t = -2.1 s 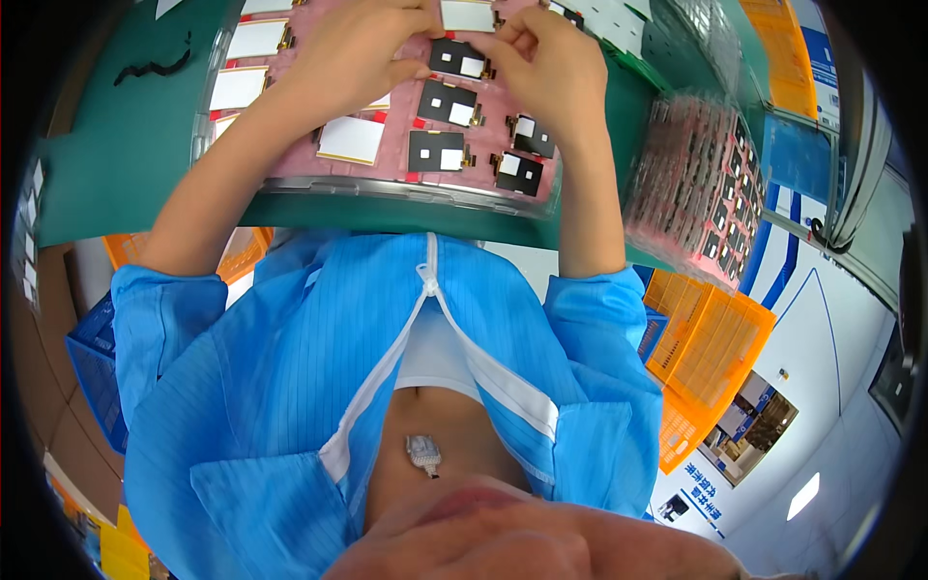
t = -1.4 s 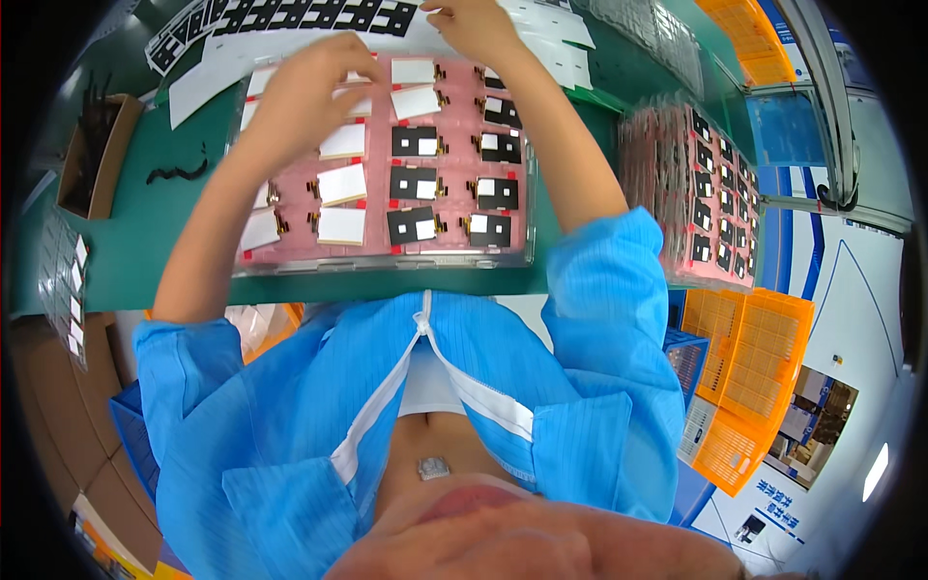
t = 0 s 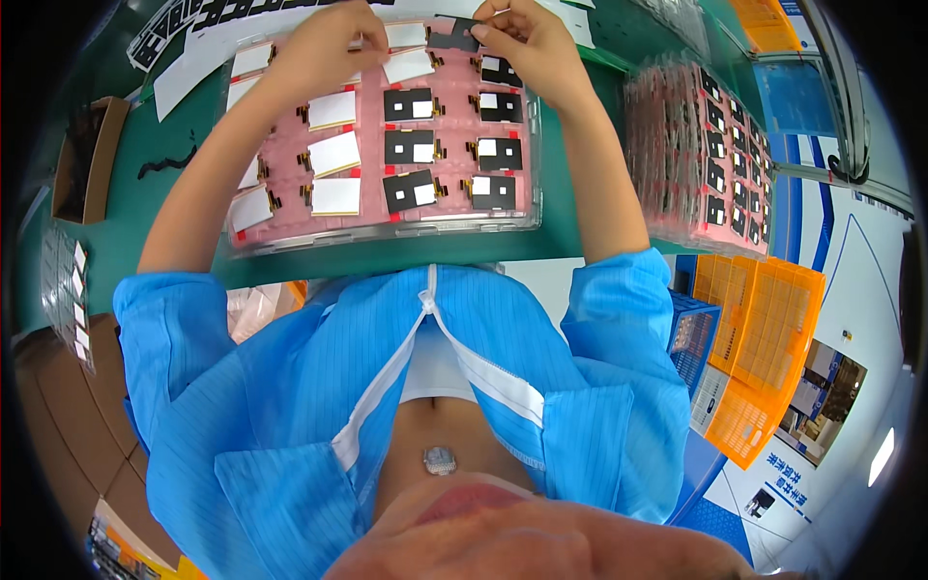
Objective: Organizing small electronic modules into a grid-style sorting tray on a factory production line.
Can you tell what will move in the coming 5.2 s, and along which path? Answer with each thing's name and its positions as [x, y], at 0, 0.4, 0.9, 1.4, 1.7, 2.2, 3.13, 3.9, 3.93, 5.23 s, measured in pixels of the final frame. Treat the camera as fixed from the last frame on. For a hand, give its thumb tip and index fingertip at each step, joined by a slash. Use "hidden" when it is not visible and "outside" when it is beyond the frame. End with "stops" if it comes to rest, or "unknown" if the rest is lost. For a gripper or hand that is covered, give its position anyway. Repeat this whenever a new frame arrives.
black die-cut film sticker: [457, 36] [433, 58] [452, 55] [472, 45] [452, 57] [431, 54] [408, 70] stops
left hand: [370, 57]/[379, 39] [366, 82]/[367, 53] [366, 83]/[374, 51] [368, 83]/[374, 51] [378, 84]/[375, 57] [379, 87]/[380, 57] [377, 96]/[374, 64] [378, 96]/[375, 64] [377, 97]/[374, 65] outside
right hand: [470, 34]/[474, 26] [442, 56]/[444, 47] [462, 55]/[453, 5] [469, 47]/[458, 13] [462, 53]/[463, 32] [439, 44]/[437, 41] [405, 57]/[408, 58] [406, 57]/[409, 55] [405, 58]/[408, 55] [375, 13]/[391, 0]

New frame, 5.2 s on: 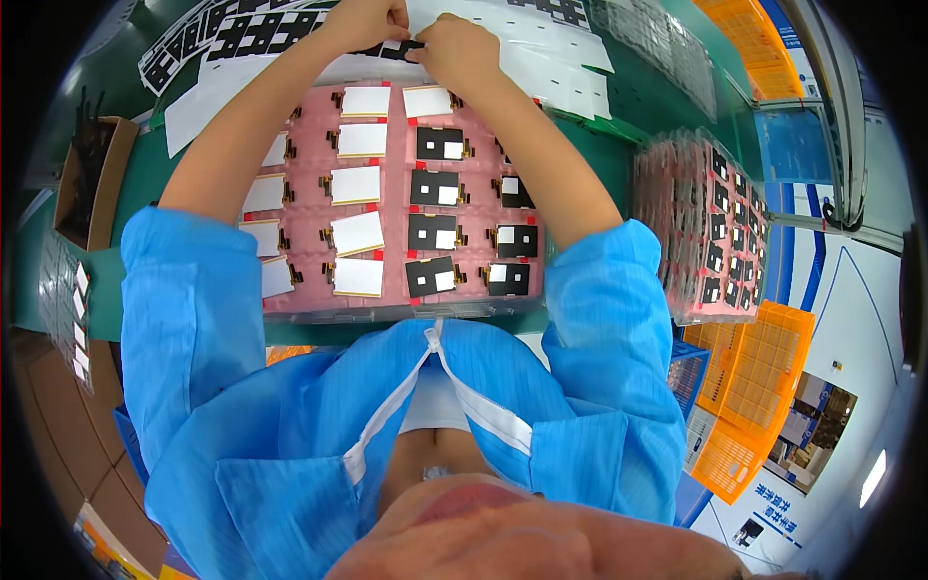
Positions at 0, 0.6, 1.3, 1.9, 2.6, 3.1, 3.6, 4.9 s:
black die-cut film sticker: [405, 49] [410, 49] [512, 78] [474, 86] [431, 93] stops
left hand: [402, 38]/[398, 30] [403, 41]/[403, 31] [402, 95]/[409, 70] [398, 100]/[412, 69] [403, 123]/[408, 91] [398, 125]/[401, 88] [398, 122]/[398, 85] [405, 130]/[410, 88]
right hand: [405, 57]/[422, 44] [417, 54]/[436, 49] [509, 98]/[500, 56] [492, 91]/[487, 81] [438, 84]/[438, 86] stops

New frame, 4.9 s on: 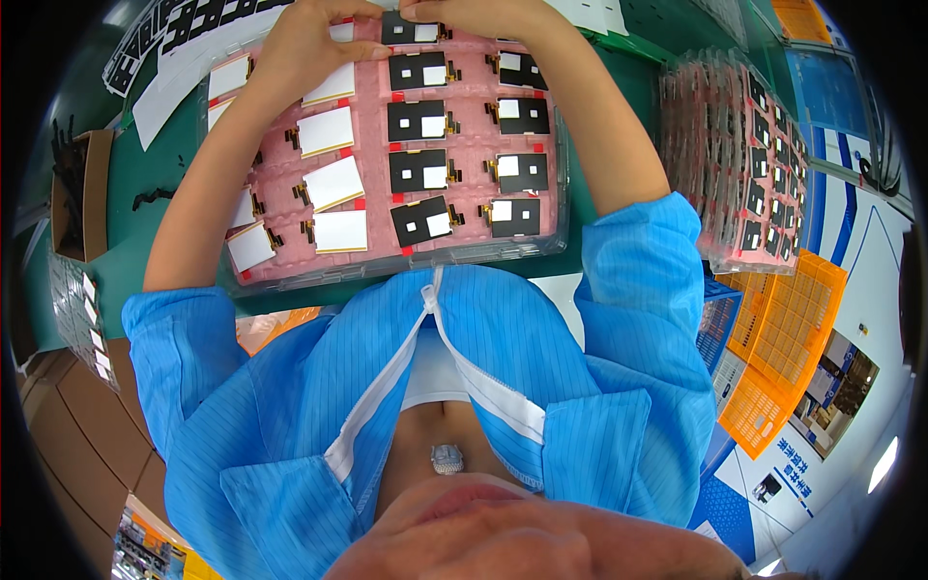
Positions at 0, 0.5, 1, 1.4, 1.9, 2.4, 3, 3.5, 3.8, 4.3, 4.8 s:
black die-cut film sticker: [407, 28] [412, 30] [421, 26] [426, 31] stops
black die-cut film sticker: hidden hidden hidden hidden outside outside outside outside [436, 89] [396, 229] [356, 222]
left hand: [372, 67]/[371, 22] [383, 66]/[377, 21] [392, 55]/[391, 21] [379, 25]/outside outside outside outside outside [288, 33]/[290, 14] [330, 237]/[321, 202] [331, 247]/[317, 203]
right hand: [406, 16]/[408, 13] [414, 21]/[420, 16] [415, 26]/[426, 4] outside outside outside outside outside [467, 73]/[466, 64] [416, 213]/[421, 191] [376, 209]/[377, 194]

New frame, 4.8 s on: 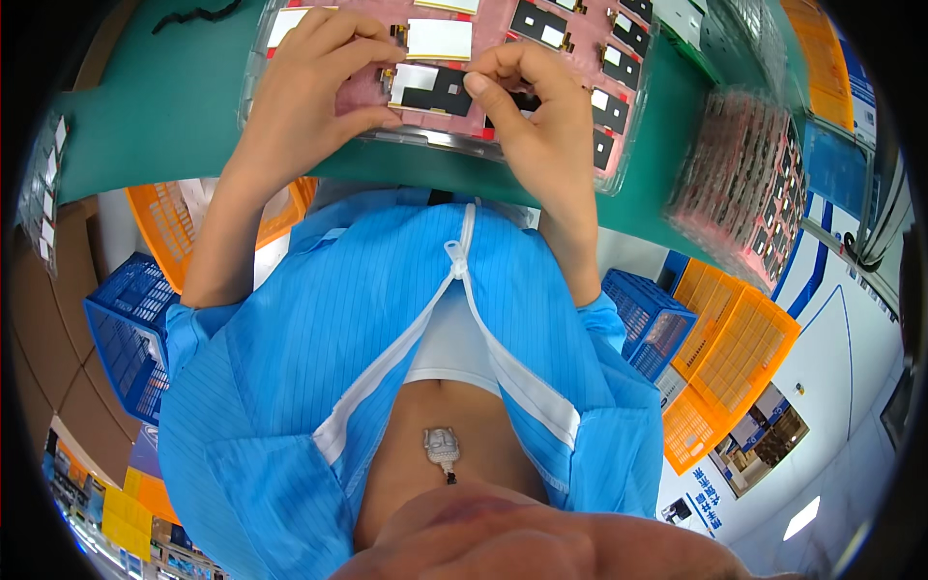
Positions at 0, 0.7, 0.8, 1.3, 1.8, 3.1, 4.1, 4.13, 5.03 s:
left hand: [378, 119]/[396, 61] [377, 122]/[395, 63] [377, 121]/[394, 63] [375, 118]/[393, 65] [372, 116]/[391, 66] outside outside outside outside
right hand: [466, 86]/[474, 73] [449, 84]/[452, 75] [448, 85]/[452, 75] [450, 87]/[452, 80] [450, 91]/[454, 83] outside outside outside outside

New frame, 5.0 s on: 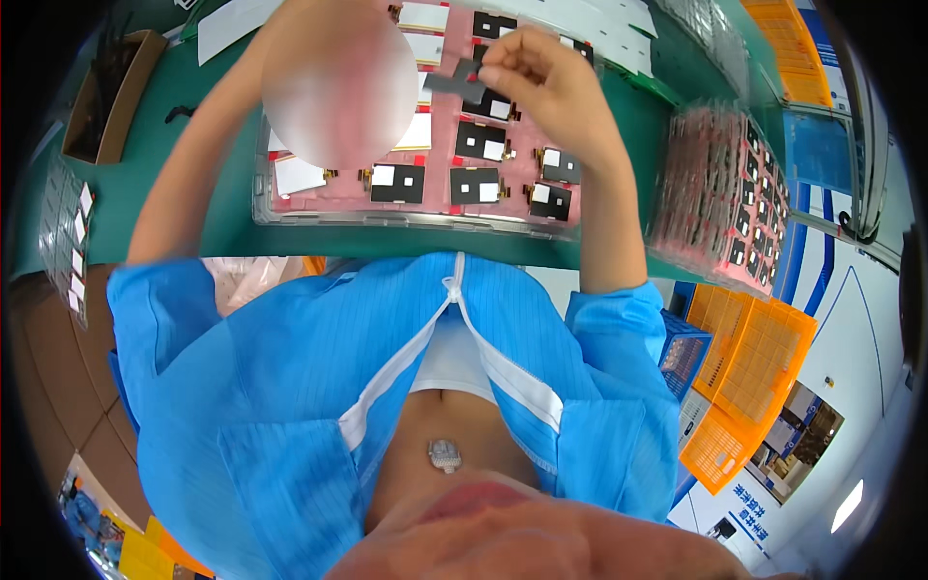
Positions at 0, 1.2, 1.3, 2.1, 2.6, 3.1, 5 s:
black die-cut film sticker: [460, 81] [404, 128] stops
left hand: [364, 36]/[369, 27] [362, 152]/[370, 108] [361, 152]/[370, 109] [360, 152]/[368, 110] [367, 153]/[374, 114] [360, 151]/[371, 109] [357, 35]/[362, 20]
right hand: [481, 74]/[484, 52] [427, 112]/[431, 108] [426, 113]/[429, 109] [427, 114]/[430, 111] [426, 114]/[428, 110] [421, 113]/[428, 104] [496, 39]/[500, 34]

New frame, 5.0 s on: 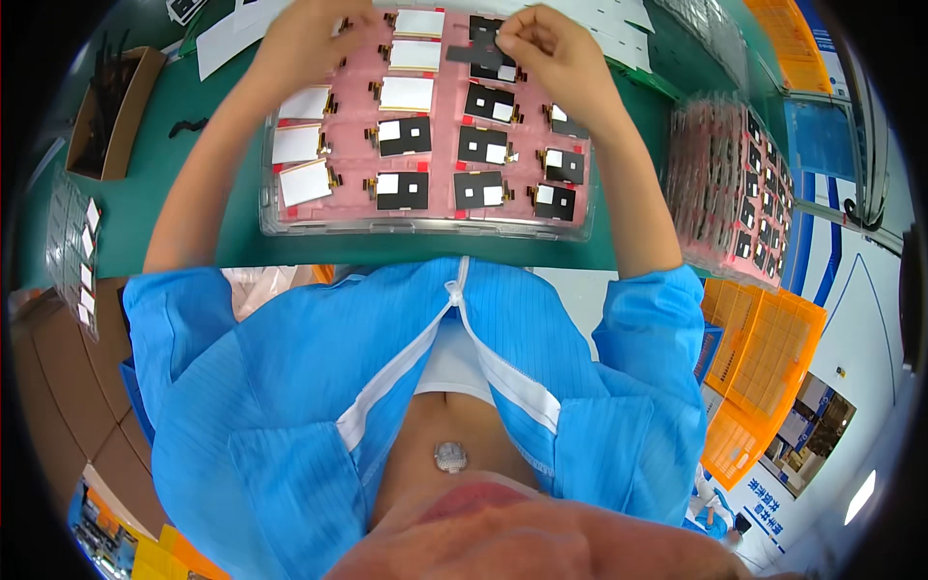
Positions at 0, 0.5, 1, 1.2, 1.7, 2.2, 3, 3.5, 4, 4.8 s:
black die-cut film sticker: [478, 52] [423, 88] [402, 94] stops
left hand: [348, 46]/[352, 31] [355, 111]/[368, 74] [362, 111]/[371, 73] [363, 139]/[358, 90] [367, 121]/[369, 79] [367, 123]/[366, 80] [362, 142]/[357, 89] [366, 119]/[367, 78] [362, 125]/[366, 84] [358, 143]/[356, 89]
right hand: [487, 41]/[491, 35] [444, 74]/[444, 73] [421, 78]/[421, 77] stops

